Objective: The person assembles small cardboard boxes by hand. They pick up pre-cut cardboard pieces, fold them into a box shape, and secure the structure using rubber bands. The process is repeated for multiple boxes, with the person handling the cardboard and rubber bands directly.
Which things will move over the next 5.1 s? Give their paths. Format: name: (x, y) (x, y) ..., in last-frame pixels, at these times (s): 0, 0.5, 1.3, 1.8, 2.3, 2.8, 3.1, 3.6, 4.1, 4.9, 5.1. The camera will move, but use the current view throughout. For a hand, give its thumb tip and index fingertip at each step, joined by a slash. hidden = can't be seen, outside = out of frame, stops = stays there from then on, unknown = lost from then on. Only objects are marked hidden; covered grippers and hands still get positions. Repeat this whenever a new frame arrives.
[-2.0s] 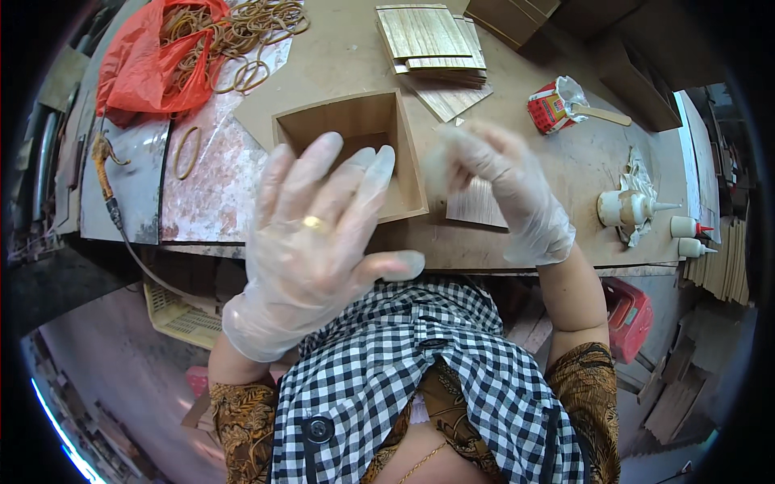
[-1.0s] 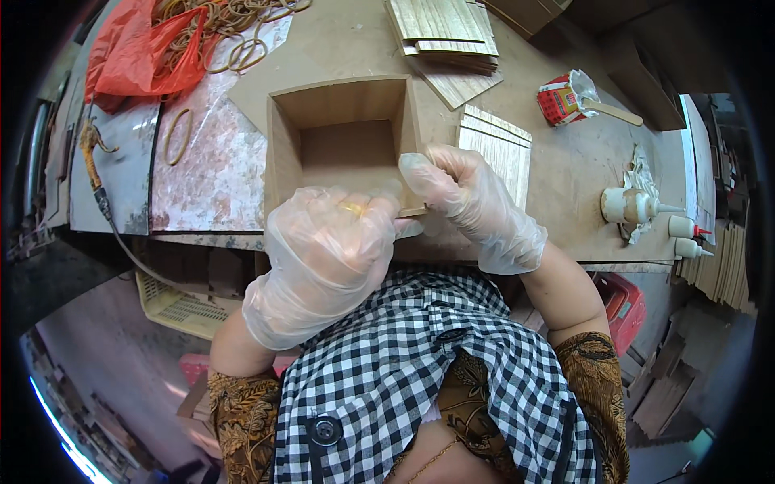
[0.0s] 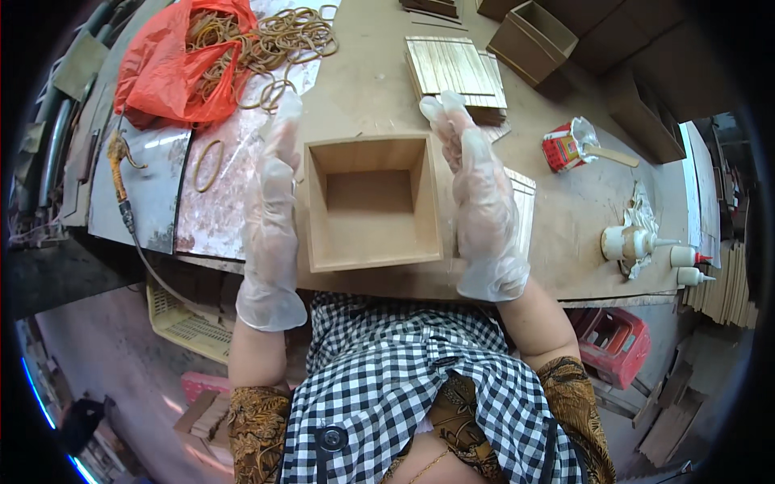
tan rubber band: (277, 96) (277, 96) (277, 96) (282, 92) (293, 101) (313, 118) (337, 138) (283, 119) (370, 260) (373, 153) (373, 144)
left hand: (266, 163)/(290, 128) (321, 174)/(320, 128) (330, 153)/(331, 132) (268, 105)/(273, 88) (296, 96)/(288, 96) (300, 124)/(315, 118) (338, 158)/(351, 167) (223, 67)/(177, 37) (264, 243)/(225, 195) (308, 163)/(310, 121) (305, 158)/(319, 141)
right hand: (475, 149)/(450, 104) (439, 161)/(411, 125) (429, 172)/(422, 127) (468, 156)/(460, 116) (490, 160)/(475, 133) (496, 155)/(483, 129) (363, 163)/(365, 132) (345, 155)/(386, 183) (461, 233)/(478, 193) (440, 159)/(429, 124) (443, 146)/(436, 132)

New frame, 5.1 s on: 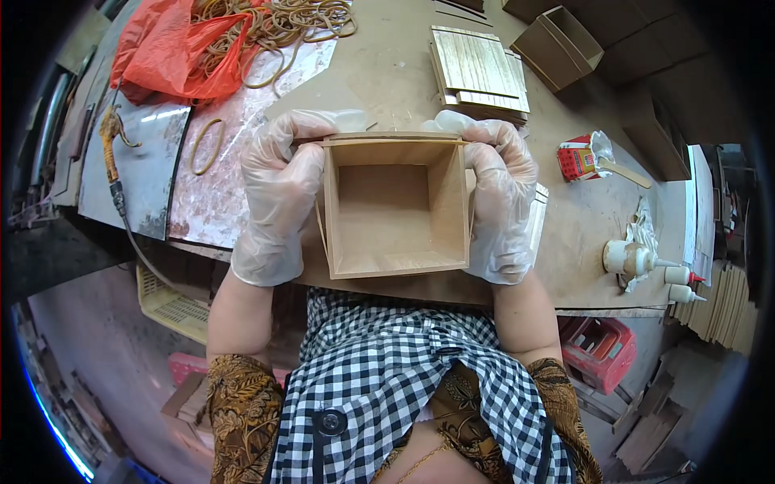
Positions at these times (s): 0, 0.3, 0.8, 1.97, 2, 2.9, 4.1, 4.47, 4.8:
open brown cardboard box: (395, 206) (395, 202) (402, 222) (393, 218) (393, 218) (384, 222) (366, 191) stops
tan rubber band: (392, 137) (318, 210) hidden hidden hidden hidden hidden hidden hidden
left hand: (316, 146)/(333, 128) (318, 139)/(329, 126) (323, 160)/(336, 133) (244, 263)/(249, 160) (245, 272)/(242, 166) (375, 326)/(313, 179) (388, 265)/(406, 257) (390, 266)/(402, 257) (396, 266)/(400, 255)
right hand: (466, 147)/(460, 131) (467, 137)/(460, 127) (487, 133)/(460, 118) (577, 226)/(484, 128) (582, 231)/(492, 134) (433, 279)/(457, 250) (411, 190)/(415, 119) (421, 191)/(421, 124) (421, 187)/(422, 126)

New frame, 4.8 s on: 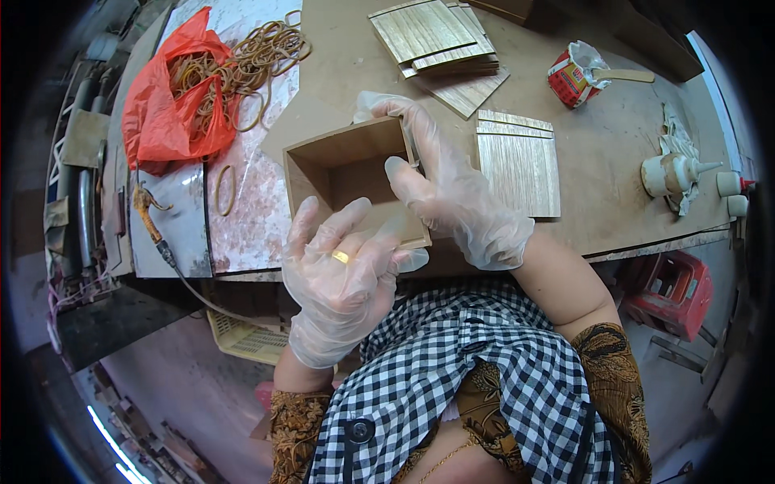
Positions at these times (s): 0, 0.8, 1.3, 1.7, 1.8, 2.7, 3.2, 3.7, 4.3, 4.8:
left hand: (398, 246)/(395, 235) (405, 239)/(393, 235) (426, 238)/(402, 235) (428, 236)/(401, 214) (432, 240)/(397, 206) (396, 247)/(374, 228) (335, 284)/(269, 249) (340, 258)/(314, 232) (291, 253)/(270, 224) (247, 136)/(249, 126)
right hand: (397, 164)/(379, 109) (396, 168)/(384, 105) (395, 172)/(381, 111) (386, 160)/(380, 97) (382, 156)/(381, 92) (421, 254)/(391, 213) (528, 172)/(488, 131) (456, 219)/(444, 191) (462, 220)/(452, 199) (469, 231)/(453, 212)

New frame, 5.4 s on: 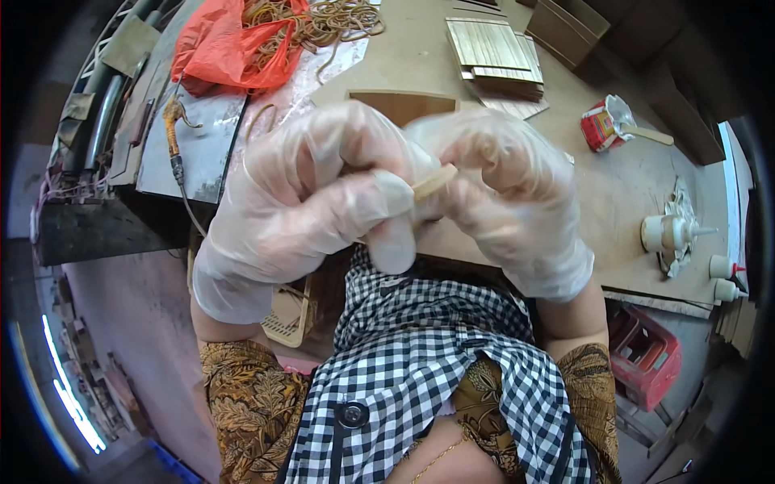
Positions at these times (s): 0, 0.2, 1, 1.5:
open brown cardboard box: (402, 115) (402, 115) (402, 115) (392, 144)
tan rubber band: (434, 183) (408, 138) (393, 176) (402, 128)
left hand: (397, 210)/(390, 186) (346, 123)/(341, 61) (313, 151)/(278, 89) (333, 128)/(341, 70)
right hand: (414, 215)/(425, 138) (428, 130)/(448, 126) (483, 182)/(496, 128) (458, 132)/(463, 95)

